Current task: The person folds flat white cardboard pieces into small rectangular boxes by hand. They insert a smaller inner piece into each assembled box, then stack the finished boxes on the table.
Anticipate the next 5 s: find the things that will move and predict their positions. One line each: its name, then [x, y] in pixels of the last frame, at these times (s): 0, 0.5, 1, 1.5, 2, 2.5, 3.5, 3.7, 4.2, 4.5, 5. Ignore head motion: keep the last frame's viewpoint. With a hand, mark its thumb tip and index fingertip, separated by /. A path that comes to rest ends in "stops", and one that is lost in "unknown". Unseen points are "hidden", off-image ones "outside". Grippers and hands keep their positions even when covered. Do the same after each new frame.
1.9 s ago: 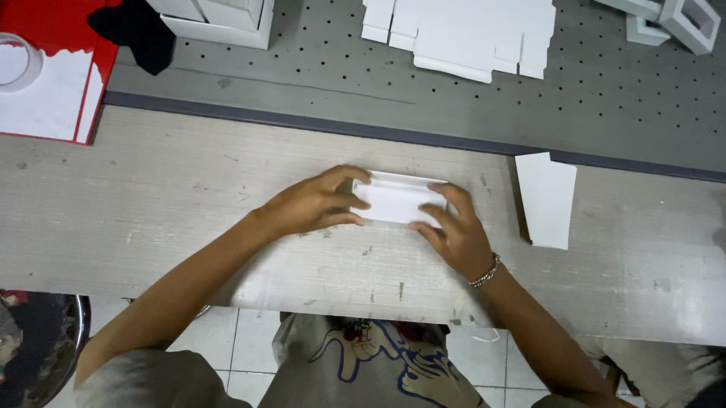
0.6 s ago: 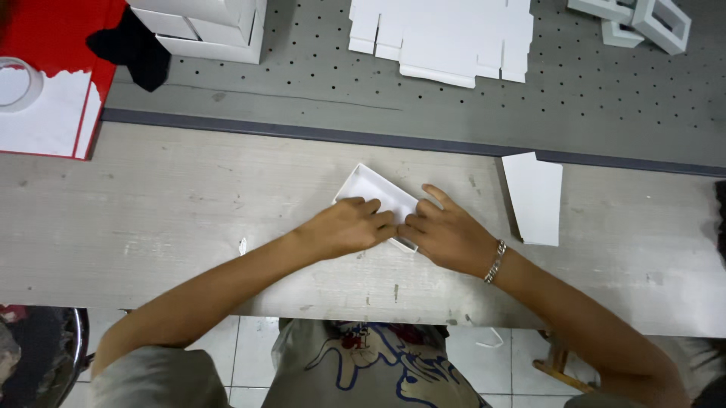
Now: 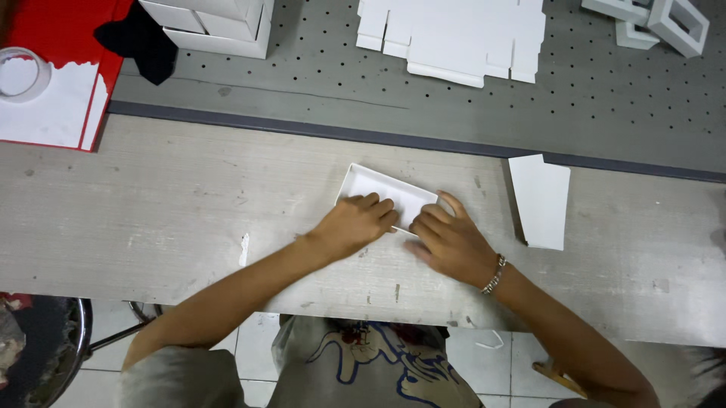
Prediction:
white cardboard box tray: [388, 201] [410, 201] [415, 198] [411, 195] [410, 196] [413, 199] [401, 213] [401, 213] [408, 217] stops
small white rectangular card: [543, 204] [543, 204] [543, 204] [543, 204] [543, 204] [543, 204] [546, 201] [548, 203] [562, 206] [573, 207] [453, 231]
left hand: [393, 228]/[386, 220] [369, 220]/[369, 220] [375, 224]/[387, 232] [366, 238]/[386, 219] [379, 271]/[381, 233] [393, 263]/[381, 235] [369, 239]/[374, 190] [371, 238]/[381, 196] [376, 241]/[386, 196] [382, 239]/[393, 197] [378, 248]/[385, 188]
right hand: [407, 244]/[415, 233] [383, 232]/[386, 231] [397, 231]/[403, 235] [395, 232]/[399, 227] [393, 233]/[397, 229] [392, 237]/[395, 231] [523, 236]/[563, 222] [525, 236]/[563, 224] [570, 239]/[604, 224] [582, 237]/[600, 236] [489, 234]/[496, 257]

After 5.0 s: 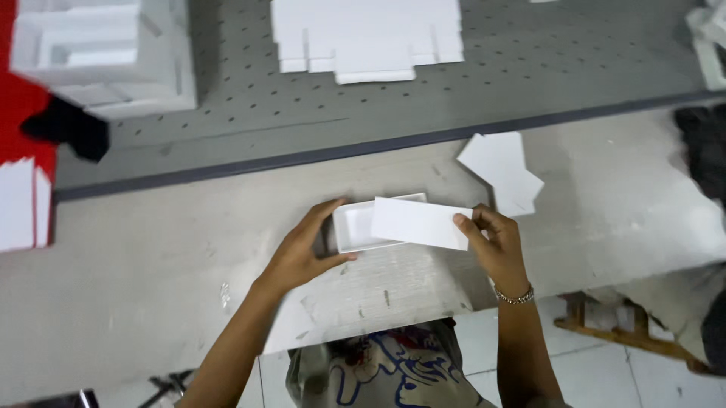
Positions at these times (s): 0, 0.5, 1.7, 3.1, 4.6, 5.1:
small white rectangular card: [423, 223] [387, 220] [377, 225] [370, 229] [376, 211] [384, 231]
white rectangular foam frame insert: hidden hidden outside outside outside [441, 209]
left hand: [353, 261]/[343, 201] [347, 262]/[340, 203] [368, 235]/[379, 232] [355, 264]/[341, 191] [362, 246]/[344, 185] [357, 265]/[352, 198]
right hand: [456, 217]/[470, 237] [412, 203]/[434, 215] [404, 225]/[425, 186] [379, 279]/[375, 247] [589, 7]/[574, 20] [466, 201]/[457, 187]

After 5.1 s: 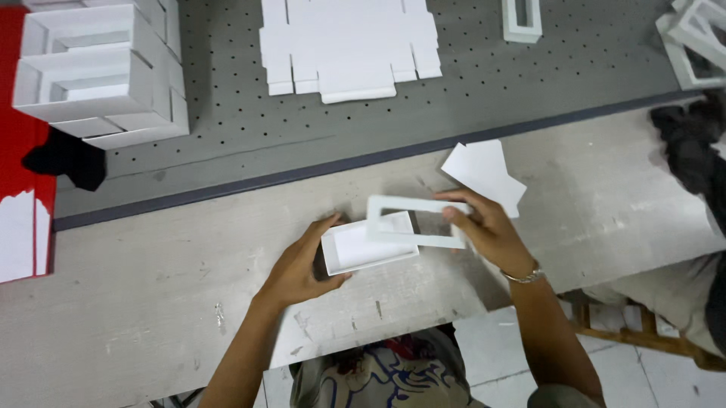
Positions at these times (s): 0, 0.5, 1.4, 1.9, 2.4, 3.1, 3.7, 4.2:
white cardboard box tray: [370, 243] [370, 243] [370, 249] [361, 243] [362, 240] [366, 236] [367, 236] [333, 234]
white rectangular foam frame insert: [417, 221] [384, 241] [366, 248] [355, 244] [355, 243] [360, 235] [364, 235] [329, 236]
left hand: [346, 280]/[338, 214] [349, 280]/[337, 213] [350, 281]/[342, 227] [341, 278]/[331, 224] [334, 258]/[332, 239] [325, 259]/[332, 241] [341, 255]/[344, 227] [333, 258]/[324, 223]
right hand: [448, 212]/[439, 198] [415, 269]/[408, 216] [408, 269]/[394, 229] [401, 251]/[387, 218] [397, 253]/[390, 228] [401, 246]/[391, 226] [399, 245]/[391, 227] [368, 263]/[361, 237]

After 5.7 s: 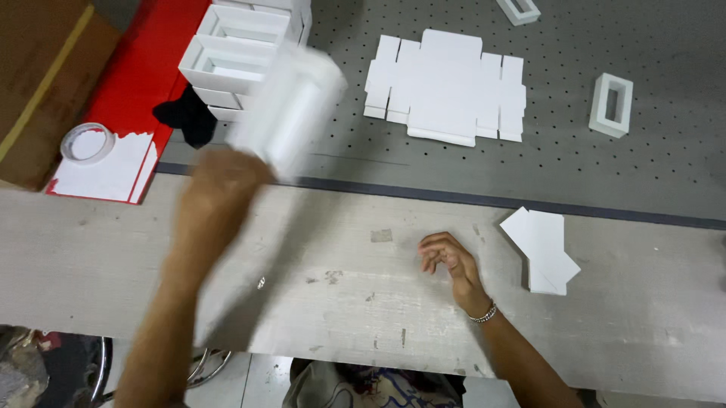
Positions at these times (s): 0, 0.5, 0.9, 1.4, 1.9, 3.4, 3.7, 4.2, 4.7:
white cardboard box tray: [286, 111] [193, 26] [200, 21] [202, 37] stops
white rectangular foam frame insert: [286, 111] [196, 26] [201, 22] [197, 29] [197, 29] [197, 29] [197, 29] [197, 29] hidden
flat white die-cut box blank: [446, 86] [446, 86] [446, 86] [446, 86] [446, 86] [452, 84] [446, 79] [468, 126] [386, 248]
left hand: [234, 170]/[255, 168] [197, 65]/[195, 51] [197, 64]/[195, 49] [276, 156]/[255, 133] [350, 239]/[348, 216] [375, 248]/[383, 237] [376, 247]/[384, 236] [401, 244]/[386, 184] [352, 302]/[370, 277]
right hand: [451, 255]/[420, 252] [444, 249]/[421, 249] [437, 250]/[419, 249] [467, 257]/[469, 244] [531, 266]/[568, 247] [447, 141]/[438, 127] [443, 131]/[448, 129] [431, 183]/[467, 169] [426, 326]/[420, 286]

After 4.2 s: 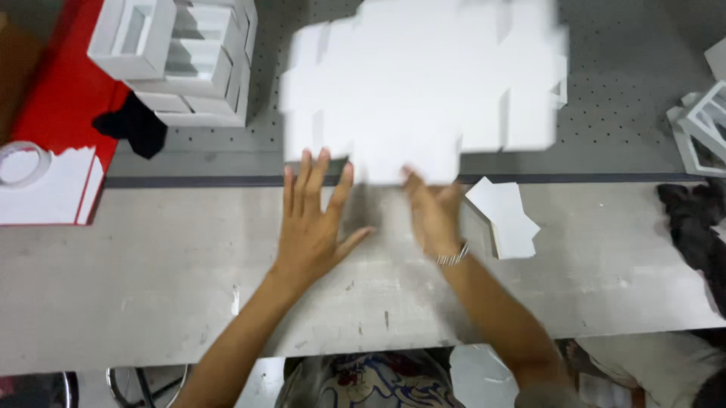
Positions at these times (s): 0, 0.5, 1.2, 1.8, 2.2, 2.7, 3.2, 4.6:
flat white die-cut box blank: [422, 86] [356, 224] [354, 220] [349, 218] [347, 224] stops
left hand: [375, 224]/[353, 166] [334, 291]/[348, 264] [331, 232]/[312, 196] [361, 280]/[351, 230] [335, 255]/[335, 213] [329, 285]/[342, 272] [334, 261]/[347, 233] [345, 271]/[341, 250]
right hand: [396, 162]/[429, 146] [408, 302]/[398, 265] [387, 233]/[408, 192] [355, 272]/[367, 236] [355, 275]/[348, 231] [393, 288]/[378, 271] [383, 256]/[379, 221] [376, 261]/[368, 250]

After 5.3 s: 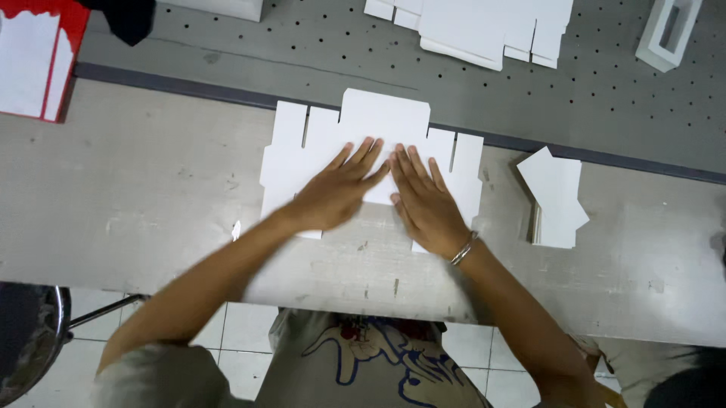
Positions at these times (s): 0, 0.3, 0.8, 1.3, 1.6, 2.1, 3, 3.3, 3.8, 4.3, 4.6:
flat white die-cut box blank: [373, 177] [372, 171] [369, 198] [380, 227] [407, 143] [368, 181] [378, 187] [376, 184] [376, 185] [377, 197] [380, 195]
left hand: [358, 198]/[393, 164] [399, 213]/[392, 139] [383, 224]/[388, 180] [366, 259]/[379, 263] [370, 247]/[390, 200] [342, 258]/[375, 220] [343, 204]/[339, 180] [356, 207]/[366, 186] [371, 262]/[380, 200] [346, 193]/[335, 156] [338, 259]/[354, 253]
right hand: [396, 196]/[390, 159] [335, 228]/[365, 153] [415, 156]/[427, 122] [440, 165]/[433, 132] [436, 194]/[467, 158] [427, 272]/[425, 230] [414, 208]/[435, 180] [405, 197]/[413, 196] [378, 239]/[386, 204] [426, 203]/[439, 192] [417, 269]/[406, 256]

